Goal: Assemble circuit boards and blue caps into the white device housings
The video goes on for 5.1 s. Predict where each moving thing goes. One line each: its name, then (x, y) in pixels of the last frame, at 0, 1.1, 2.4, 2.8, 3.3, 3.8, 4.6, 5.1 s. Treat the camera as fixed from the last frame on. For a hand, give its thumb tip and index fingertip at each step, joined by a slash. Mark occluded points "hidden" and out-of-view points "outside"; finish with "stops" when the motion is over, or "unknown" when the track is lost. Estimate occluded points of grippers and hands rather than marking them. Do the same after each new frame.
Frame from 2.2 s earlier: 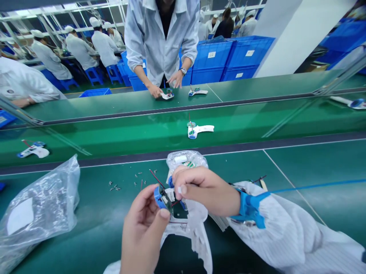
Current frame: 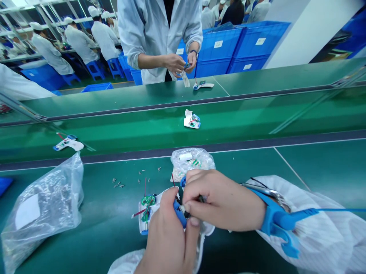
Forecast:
white device housing with circuit boards and blue caps: (197, 222) outside stops
small metal spring contact: hidden hidden hidden hidden (163, 178) (187, 192) (198, 204) outside
left hand: (188, 213)/(177, 190) (157, 226)/(153, 220) (164, 224)/(171, 222) (171, 204)/(175, 210) (162, 192)/(163, 189) (96, 273)/(102, 271) outside outside
right hand: (192, 203)/(201, 217) (158, 171)/(155, 171) (165, 206)/(150, 211) (171, 202)/(151, 205) (169, 181)/(164, 178) (188, 191)/(188, 188) (198, 201)/(198, 200) (196, 273)/outside

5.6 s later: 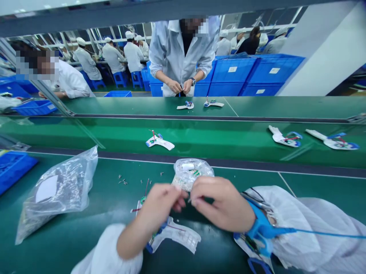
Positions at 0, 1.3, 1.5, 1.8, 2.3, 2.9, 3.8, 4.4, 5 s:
white device housing with circuit boards and blue caps: (160, 142) (185, 140) (186, 140) (184, 142) (184, 152) (208, 174) (193, 190) (194, 207) (191, 211)
small metal spring contact: (189, 199) (189, 166) (190, 168) (188, 170) (190, 179) hidden hidden hidden hidden
left hand: (185, 178)/(182, 196) (190, 171)/(189, 149) (188, 175)/(188, 149) (191, 181)/(190, 155) (201, 185)/(194, 167) (202, 218)/(205, 191) (166, 183)/(172, 174) (184, 200)/(175, 192) (178, 186)/(169, 179)
right hand: (195, 195)/(196, 206) (197, 165)/(193, 172) (199, 166)/(195, 172) (194, 166)/(195, 168) (205, 185)/(190, 183) (225, 139)/(199, 155) (189, 164)/(181, 161) (190, 179)/(193, 187) (182, 200)/(173, 178)

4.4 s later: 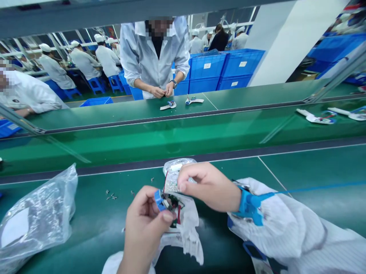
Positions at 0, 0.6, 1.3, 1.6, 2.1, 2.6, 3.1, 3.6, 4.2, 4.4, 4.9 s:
left hand: (173, 209)/(164, 202) (165, 196)/(156, 189) (158, 180)/(161, 192) (152, 193)/(147, 178) (162, 222)/(163, 193) (160, 218)/(161, 191) (161, 216)/(164, 190) (188, 230)/(174, 195) (192, 213)/(178, 194) (187, 205)/(177, 185) (180, 201)/(172, 191)
right hand: (177, 184)/(182, 192) (174, 207)/(162, 186) (169, 221)/(171, 240) (175, 194)/(181, 212) (180, 205)/(193, 225) (178, 203)/(194, 223) (178, 201)/(193, 219) (181, 214)/(205, 230) (188, 205)/(206, 216) (187, 197)/(197, 210) (189, 199)/(194, 219)

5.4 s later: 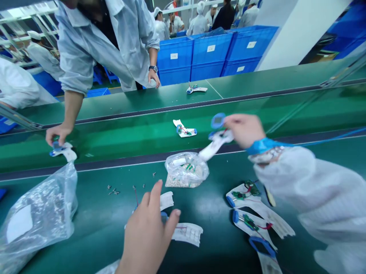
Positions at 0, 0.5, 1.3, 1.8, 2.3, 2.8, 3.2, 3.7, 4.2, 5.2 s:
white device housing with circuit boards and blue caps: (217, 139) (244, 136) stops
white device housing with circuit boards and blue caps: (180, 231) (173, 233) (174, 253) outside outside outside (165, 250) (152, 268) (166, 256) (170, 232)
small metal spring contact: hidden hidden hidden (151, 251) (153, 241) (168, 249) (180, 245) outside outside outside
left hand: (167, 204)/(159, 182) (155, 249)/(155, 235) (149, 266)/(150, 249) (150, 248)/(152, 242) (147, 242)/(153, 238) (163, 255)/(168, 252) (182, 249)/(168, 246) outside outside/(171, 255) outside/(167, 245)
right hand: (227, 123)/(221, 127) (195, 238)/(190, 227) (146, 190)/(147, 185) (148, 260)/(149, 255) (151, 246)/(154, 243) (168, 247)/(172, 255) (183, 246)/(187, 251) (197, 273)/outside outside outside

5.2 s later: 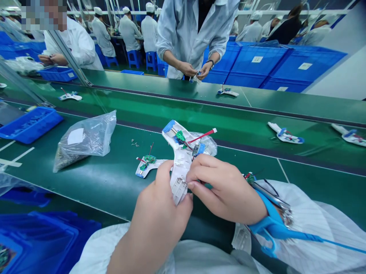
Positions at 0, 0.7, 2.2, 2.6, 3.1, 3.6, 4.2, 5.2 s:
white device housing with circuit boards and blue caps: (182, 158) (182, 162) (206, 155) (205, 160) (186, 175) (193, 180) (192, 172) (203, 179)
left hand: (182, 190)/(176, 167) (188, 196)/(183, 168) (188, 169)/(186, 166) (196, 175)/(191, 161) (195, 176)/(185, 171) (189, 169)/(183, 170) (182, 156)/(186, 159) (195, 176)/(197, 156)
right hand: (192, 178)/(191, 190) (199, 183)/(189, 186) (210, 147)/(200, 147) (207, 175)/(204, 148) (189, 167)/(189, 167) (204, 148)/(198, 147) (195, 156)/(194, 164) (204, 165)/(210, 174)

